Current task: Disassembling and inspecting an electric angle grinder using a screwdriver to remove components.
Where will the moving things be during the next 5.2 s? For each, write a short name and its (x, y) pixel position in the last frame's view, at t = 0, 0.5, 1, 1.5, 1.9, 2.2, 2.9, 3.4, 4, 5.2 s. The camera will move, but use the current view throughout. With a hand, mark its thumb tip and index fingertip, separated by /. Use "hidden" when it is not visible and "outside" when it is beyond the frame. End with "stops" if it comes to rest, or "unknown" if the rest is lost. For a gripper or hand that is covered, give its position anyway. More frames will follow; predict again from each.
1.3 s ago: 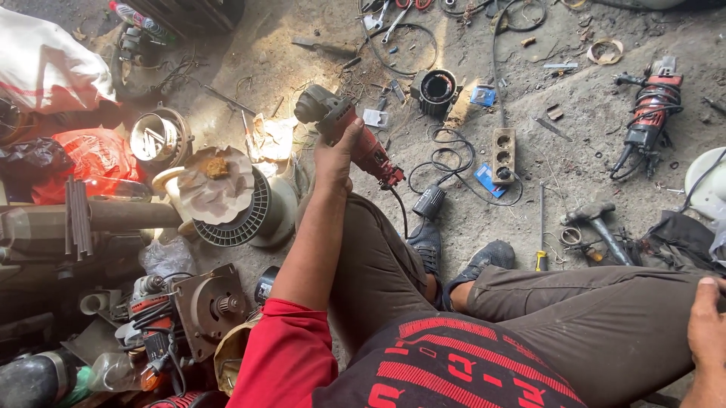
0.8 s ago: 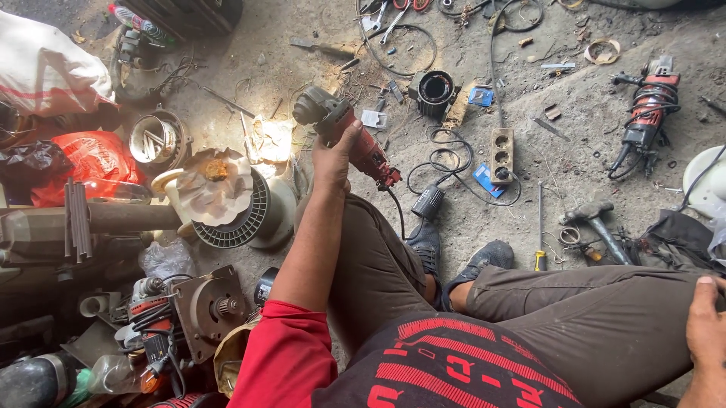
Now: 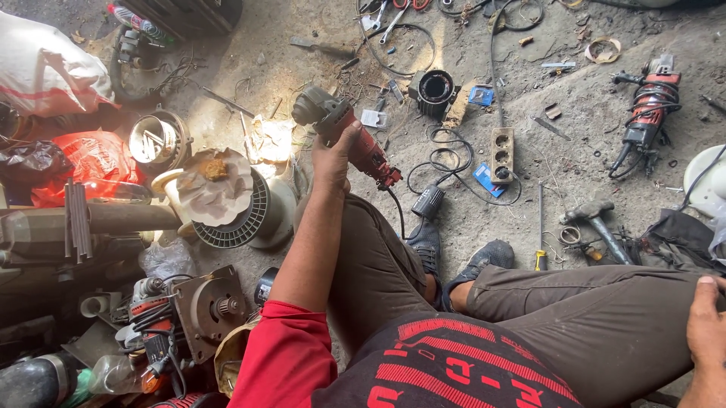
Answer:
red angle grinder with grey gear head: (347, 136) (339, 142) (335, 156) (332, 163) (331, 164) (332, 163) (356, 149) (343, 133) (359, 109) (356, 128)
long screwdriver with grey and yellow handle: (541, 236) (541, 236) (541, 236) (541, 236) (541, 236) (541, 236) (541, 236) (541, 236) (530, 246) (547, 144)
left hand: (355, 127)/(341, 123) (330, 130)/(337, 111) (317, 160)/(337, 129) (317, 174)/(340, 141) (314, 178)/(340, 147) (319, 176)/(344, 145) (360, 159)/(371, 130) (347, 117)/(351, 112) (362, 99)/(360, 91) (359, 119)/(363, 112)
right hand: (711, 281)/(709, 278) (711, 283)/(705, 281) (713, 284)/(709, 283) (720, 284)/(704, 286) outside/(707, 289) outside/(709, 288) (725, 282)/(719, 280) (702, 289)/(705, 286) (513, 264)/(524, 269) (572, 151)/(592, 122)

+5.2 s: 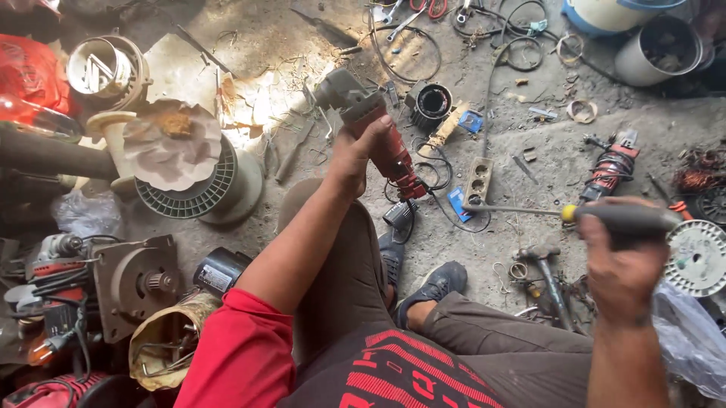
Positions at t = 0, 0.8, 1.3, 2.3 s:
red angle grinder with grey gear head: (372, 130) (380, 138) (384, 138) (388, 136)
long screwdriver with grey and yellow handle: (567, 213) (524, 240) (511, 244) (522, 245)
left hand: (382, 123)/(382, 114) (398, 127)/(399, 121) stops
right hand: (582, 224)/(612, 204) (541, 242)/(589, 225) (521, 248)/(567, 234) (529, 245)/(581, 229)

